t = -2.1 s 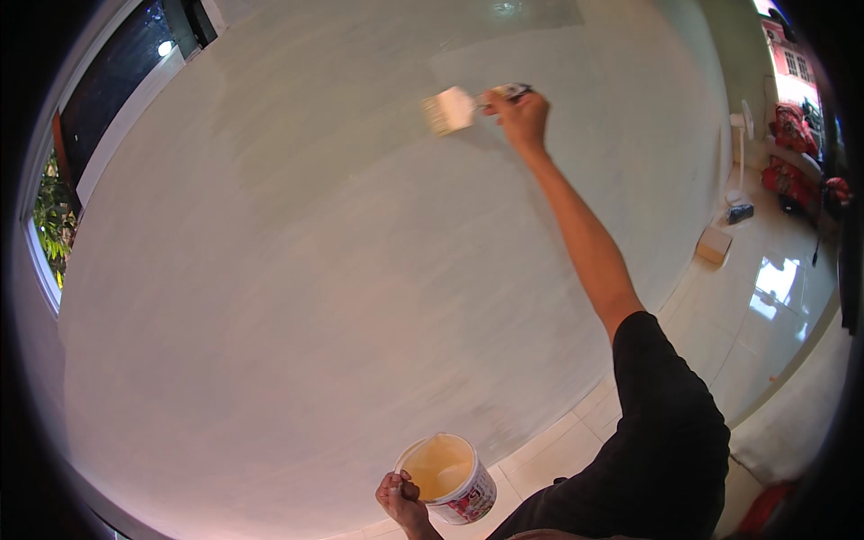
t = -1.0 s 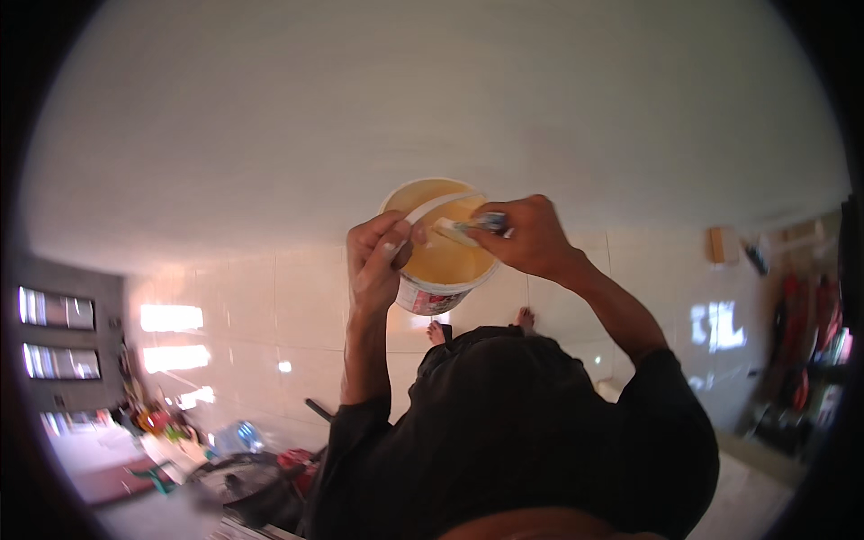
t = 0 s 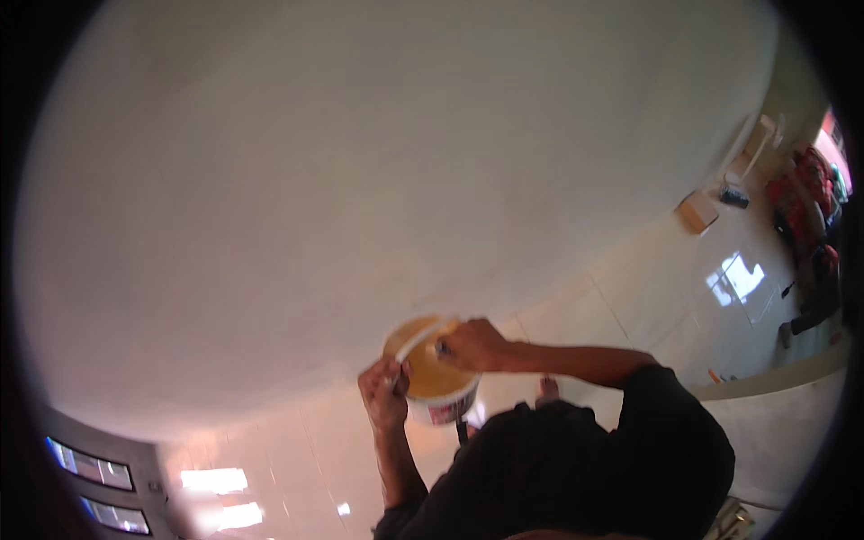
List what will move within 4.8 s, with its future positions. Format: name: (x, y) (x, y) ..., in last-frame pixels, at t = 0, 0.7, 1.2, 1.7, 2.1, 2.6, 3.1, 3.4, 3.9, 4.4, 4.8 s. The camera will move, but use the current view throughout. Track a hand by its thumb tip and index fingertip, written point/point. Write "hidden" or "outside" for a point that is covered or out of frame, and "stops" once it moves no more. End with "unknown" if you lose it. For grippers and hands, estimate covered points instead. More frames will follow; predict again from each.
wide paintbrush: (440, 350) (444, 351) (459, 334) (446, 341) (452, 338) (448, 326) (495, 256) (429, 52) (610, 11) (299, 79) (410, 24)
white plastic paint bucket: (432, 367) (441, 368) (439, 363) (432, 360) (433, 364) (433, 365) (432, 359) (420, 364) (431, 360) (417, 366) (413, 363)
left hand: (392, 364)/(405, 371) (385, 360)/(399, 368) (394, 360)/(413, 364) (395, 360)/(413, 361) (394, 359)/(411, 361) (397, 358)/(413, 363) (379, 356)/(393, 358) (380, 358)/(393, 360) (376, 359)/(389, 361) (377, 361)/(388, 364) (368, 362)/(378, 365)
right hand: (443, 355)/(450, 349) (446, 354)/(449, 348) (470, 347)/(467, 333) (456, 341)/(455, 333) (466, 350)/(462, 335) (454, 333)/(454, 321) (515, 246)/(513, 246) (470, 53)/(465, 53) (613, 11)/(612, 16) (303, 109)/(303, 88) (427, 18)/(430, 31)

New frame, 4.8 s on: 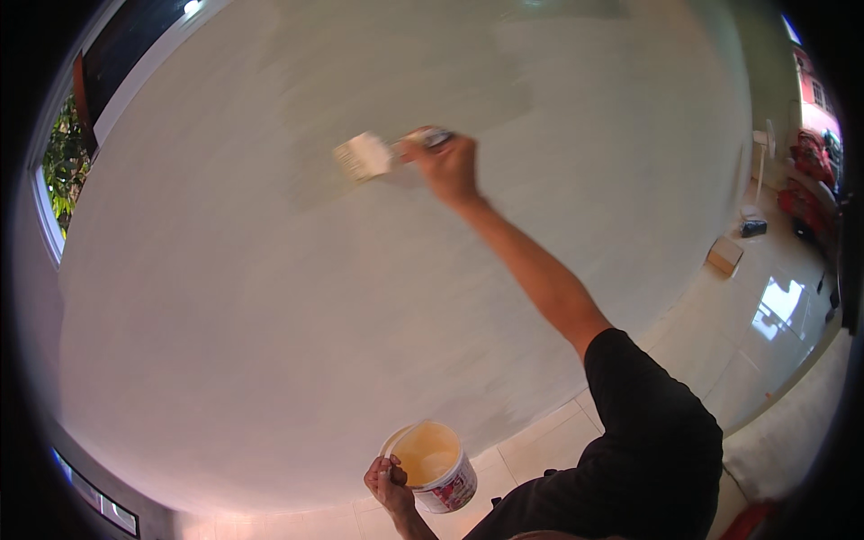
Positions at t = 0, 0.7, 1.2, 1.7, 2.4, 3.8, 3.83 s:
wide paintbrush: (393, 150) (559, 186) (465, 440) (474, 445) (455, 436) (462, 445) (463, 448)
white plastic paint bucket: (431, 464) (438, 466) (432, 462) (448, 463) (427, 465) (447, 470) (448, 467)
left hand: (384, 462)/(395, 465) (383, 464)/(394, 477) (390, 470)/(411, 471) (425, 467)/(445, 470) (404, 465)/(423, 472) stops
right hand: (405, 142)/(411, 154) (604, 170)/(595, 167) (484, 435)/(476, 422) (474, 455)/(472, 447) (464, 449)/(464, 435) (465, 450)/(465, 438) (464, 454)/(465, 446)

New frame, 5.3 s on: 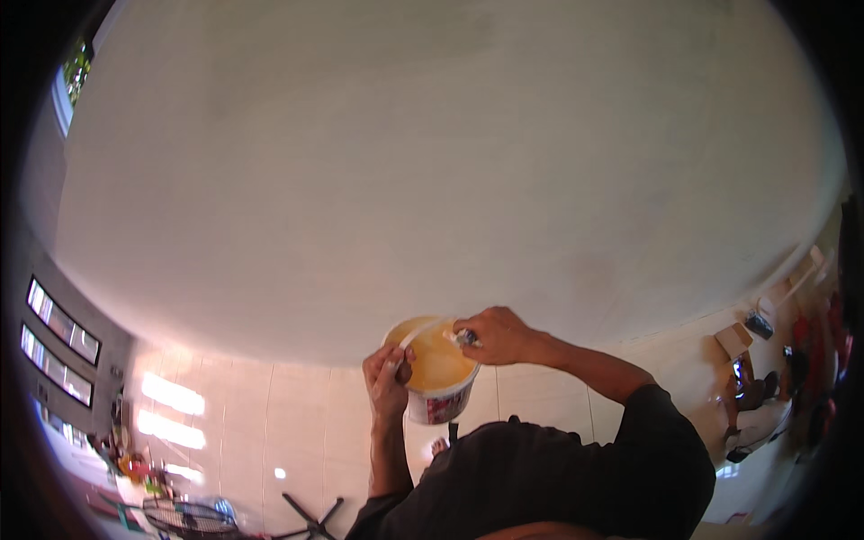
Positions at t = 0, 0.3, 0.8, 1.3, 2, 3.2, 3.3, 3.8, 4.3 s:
wide paintbrush: (460, 336) (452, 358) (449, 339) (442, 358) (444, 357) (778, 69) (776, 67) (769, 40) (747, 9)
left hand: (398, 350)/(411, 358) (399, 352)/(414, 359) (385, 353)/(396, 361) (385, 353)/(397, 360) (388, 346)/(396, 357) (388, 355)/(393, 351) (389, 358)/(393, 355) (389, 360)/(390, 360) (369, 357)/(367, 347)
right hand: (467, 350)/(460, 336) (462, 359)/(452, 354) (459, 355)/(448, 337) (451, 362)/(442, 350) (449, 357)/(444, 347) (788, 78)/(784, 76) (786, 73)/(783, 71) (772, 38)/(770, 41) (750, 11)/(749, 12)

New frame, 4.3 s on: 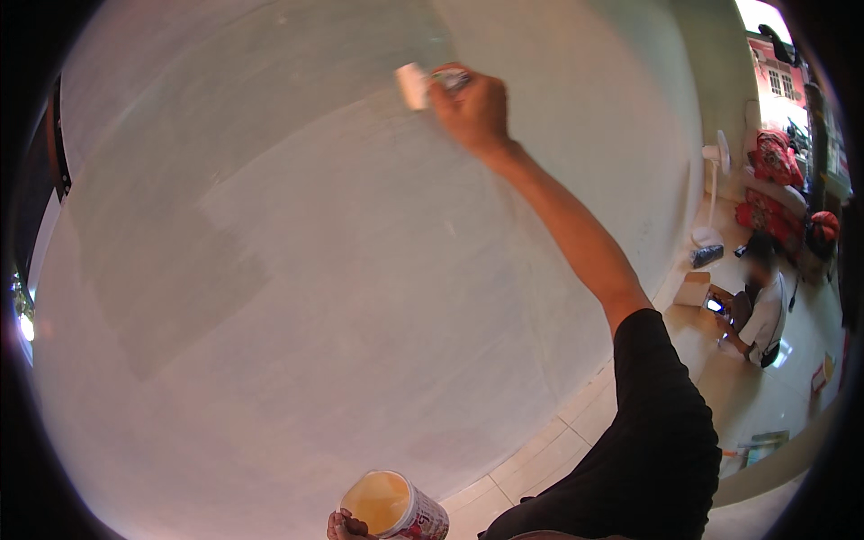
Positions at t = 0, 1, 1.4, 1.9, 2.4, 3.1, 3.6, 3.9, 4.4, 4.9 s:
wide paintbrush: (431, 82) (262, 159) (267, 161) (368, 96) (163, 243) (492, 59) (396, 88) (215, 203) (298, 410) (362, 490)
white plastic paint bucket: (391, 508) (373, 515) (370, 513) (365, 518) (363, 527) (386, 510) (389, 512) (381, 520) (341, 518) (336, 515)
left hand: (345, 518)/(342, 512) (328, 519)/(329, 515) (328, 521)/(321, 514) (319, 516)/(329, 524) (328, 529)/(327, 527) (331, 518)/(330, 510) (340, 512)/(349, 522) (333, 518)/(344, 530) (304, 520)/(319, 527) (315, 518)/(329, 520)
right hand: (430, 84)/(438, 80) (260, 169)/(267, 166) (272, 153)/(288, 159) (362, 100)/(376, 102) (171, 257)/(177, 245) (486, 56)/(502, 71) (392, 97)/(398, 91) (225, 218)/(219, 197) (308, 396)/(304, 397) (369, 487)/(365, 484)

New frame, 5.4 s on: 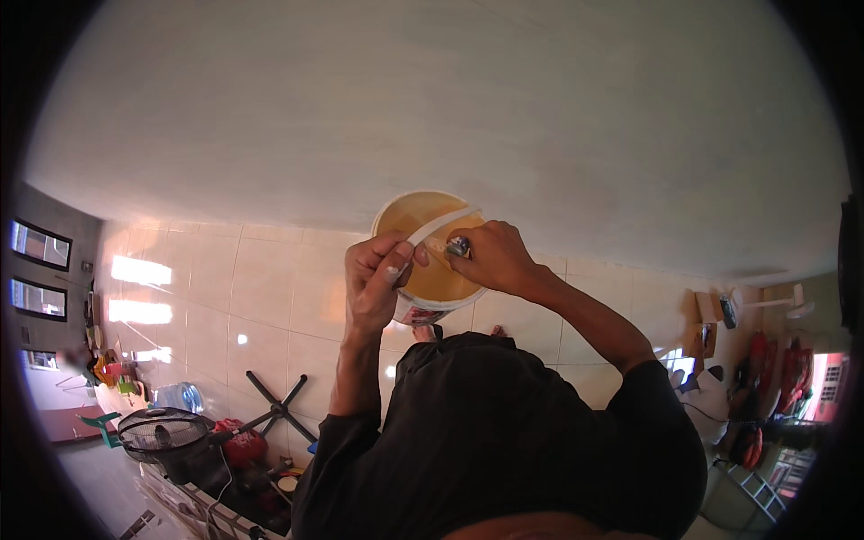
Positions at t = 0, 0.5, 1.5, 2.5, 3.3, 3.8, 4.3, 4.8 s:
wide paintbrush: (451, 247) (466, 250) (464, 239) (483, 259) (466, 259) (467, 248) (469, 262) (475, 257)
white plastic paint bucket: (431, 255) (442, 261) (444, 271) (447, 287) (451, 295) (448, 294) (450, 298) (447, 302)
left hand: (402, 248)/(418, 263) (414, 246)/(430, 263) (395, 230)/(397, 248) (410, 250)/(421, 263) (414, 253)/(425, 264) (417, 256)/(433, 268) (420, 260)/(437, 270) (420, 264)/(435, 276)
right hand: (455, 258)/(458, 251) (469, 261)/(469, 247) (464, 252)/(464, 232) (471, 269)/(477, 248) (453, 275)/(454, 265) (471, 265)/(470, 244) (472, 271)/(472, 255) (481, 269)/(483, 252)

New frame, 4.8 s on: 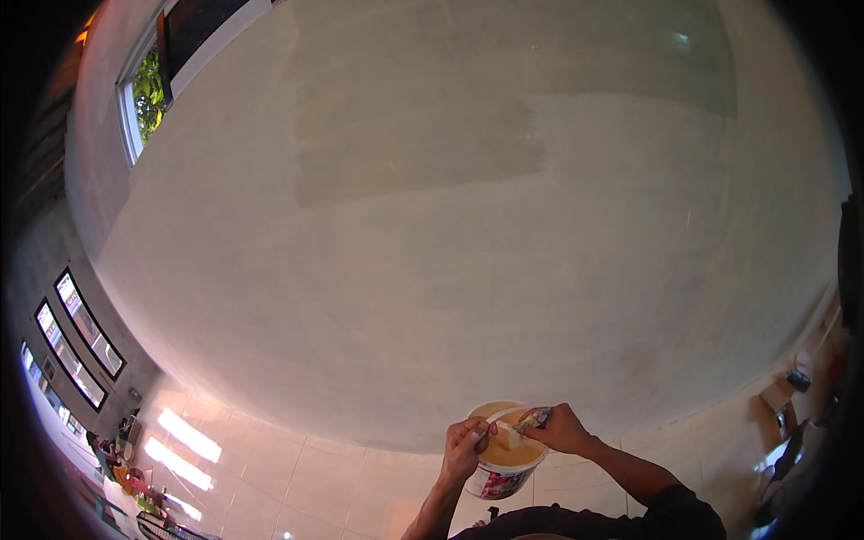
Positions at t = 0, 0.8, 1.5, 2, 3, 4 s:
right hand: (525, 431)/(526, 422) (523, 435)/(527, 423) (520, 435)/(523, 428) (505, 448)/(505, 441) (513, 442)/(518, 433) (523, 435)/(527, 425)

